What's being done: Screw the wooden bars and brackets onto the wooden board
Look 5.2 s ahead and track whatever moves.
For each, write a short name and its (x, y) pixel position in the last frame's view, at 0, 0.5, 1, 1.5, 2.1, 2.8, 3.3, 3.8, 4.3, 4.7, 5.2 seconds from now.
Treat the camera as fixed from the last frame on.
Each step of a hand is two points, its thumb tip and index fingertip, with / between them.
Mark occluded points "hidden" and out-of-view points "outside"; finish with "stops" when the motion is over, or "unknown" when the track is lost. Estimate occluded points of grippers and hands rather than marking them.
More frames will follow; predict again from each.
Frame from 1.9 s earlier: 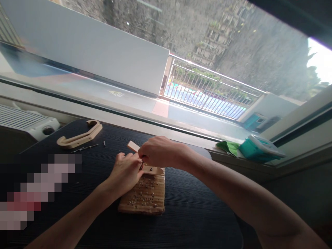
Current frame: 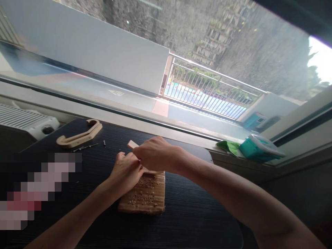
left hand: (144, 166)/(147, 164) (144, 166)/(146, 165) (145, 166)/(146, 165) (143, 167)/(145, 165) (143, 166)/(146, 164) (144, 167)/(143, 167) (143, 166)/(146, 166) (138, 167)/(144, 165) (132, 165)/(139, 163) (136, 164)/(141, 159) (138, 166)/(137, 169)
right hand: (144, 160)/(143, 160) (150, 159)/(147, 160) (148, 159)/(147, 159) (146, 156)/(147, 158) (144, 158)/(147, 160) (139, 154)/(143, 155) (144, 160)/(145, 162) (148, 160)/(149, 163) (140, 160)/(143, 166) (143, 161)/(144, 166) (143, 159)/(147, 162)

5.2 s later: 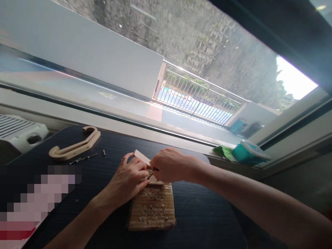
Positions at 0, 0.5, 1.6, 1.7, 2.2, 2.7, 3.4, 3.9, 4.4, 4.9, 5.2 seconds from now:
small black-handled screwdriver: (154, 171) (149, 175) hidden hidden hidden (162, 170) (160, 172) (162, 167) (161, 165) (158, 168) (160, 168)
left hand: (148, 178)/(147, 181) (144, 180)/(147, 183) (155, 189)/(156, 179) (155, 189)/(156, 178) (150, 193)/(154, 178) stops
right hand: (157, 172)/(160, 174) (152, 171)/(157, 176) (160, 170)/(161, 174) (161, 170)/(161, 172) stops

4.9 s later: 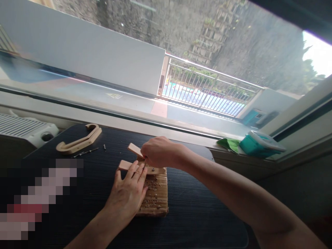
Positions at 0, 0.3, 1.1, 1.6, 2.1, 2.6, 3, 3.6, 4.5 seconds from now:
small black-handled screwdriver: (145, 158) (146, 159) (146, 160) (151, 153) (170, 163) (161, 160) (161, 159) (157, 159) (155, 159)
left hand: (143, 182)/(148, 168) (143, 182)/(147, 169) (143, 182)/(147, 169) (141, 184)/(148, 170) (128, 166)/(131, 154) (143, 171)/(145, 168) stops
right hand: (148, 159)/(146, 160) (148, 159)/(145, 159) (149, 159)/(148, 162) (147, 156)/(148, 154) (167, 162)/(169, 163) (158, 159)/(157, 160) (157, 159)/(157, 161) (153, 159)/(153, 159) (151, 161)/(150, 161)

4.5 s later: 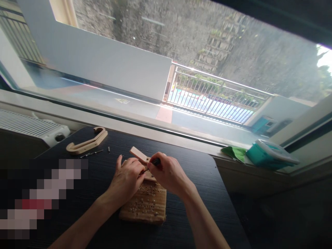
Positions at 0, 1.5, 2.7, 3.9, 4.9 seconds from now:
small black-handled screwdriver: (154, 163) (144, 161) stops
right hand: (150, 165)/(150, 165) (142, 160)/(145, 162) (150, 164)/(150, 167) (150, 164)/(149, 167) (150, 163)/(143, 161)

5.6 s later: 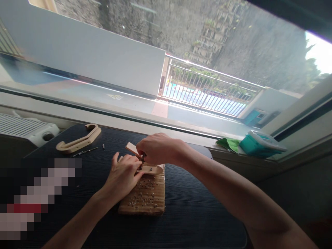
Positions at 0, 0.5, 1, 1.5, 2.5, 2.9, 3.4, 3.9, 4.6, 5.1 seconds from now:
right hand: (147, 157)/(140, 157) (145, 157)/(144, 157) (146, 157)/(144, 158) (146, 156)/(143, 159) (139, 155)/(142, 156) (145, 161)/(144, 164) (148, 159)/(142, 159) (143, 156)/(142, 157) (143, 156)/(146, 159) (144, 159)/(143, 162)

